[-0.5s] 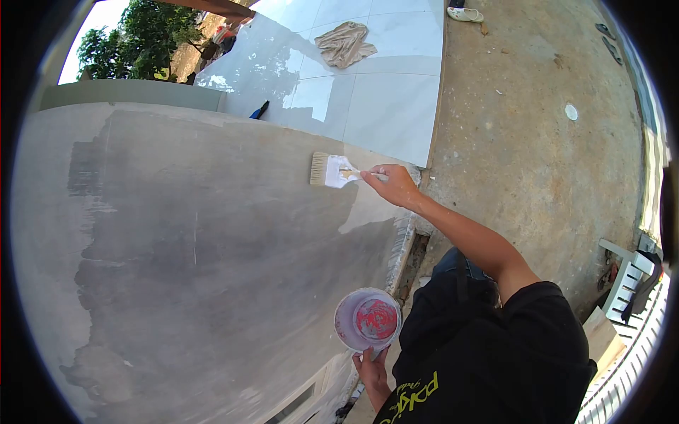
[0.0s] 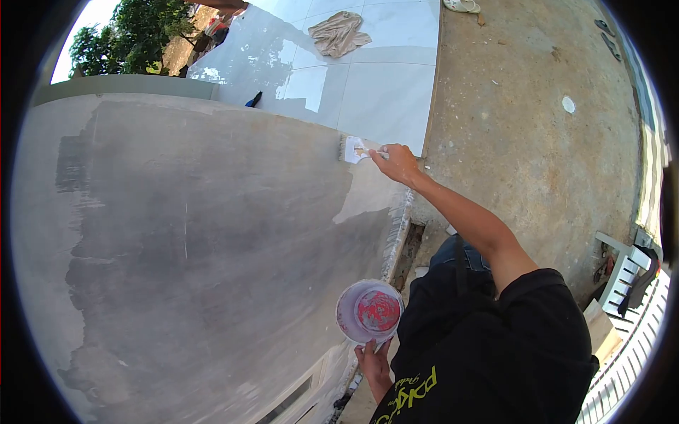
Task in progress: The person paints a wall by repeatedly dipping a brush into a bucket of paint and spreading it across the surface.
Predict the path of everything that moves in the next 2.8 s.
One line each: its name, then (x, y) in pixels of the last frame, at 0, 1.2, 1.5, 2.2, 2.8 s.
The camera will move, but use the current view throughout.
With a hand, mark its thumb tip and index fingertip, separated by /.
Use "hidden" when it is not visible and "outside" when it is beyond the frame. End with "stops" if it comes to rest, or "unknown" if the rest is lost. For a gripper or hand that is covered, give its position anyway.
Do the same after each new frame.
white wide paintbrush: (356, 151) (370, 150) (368, 143) (365, 162) (371, 161)
right hand: (372, 152)/(381, 154) (383, 151)/(394, 152) (381, 144)/(390, 146) (376, 165)/(387, 165) (379, 165)/(390, 166)

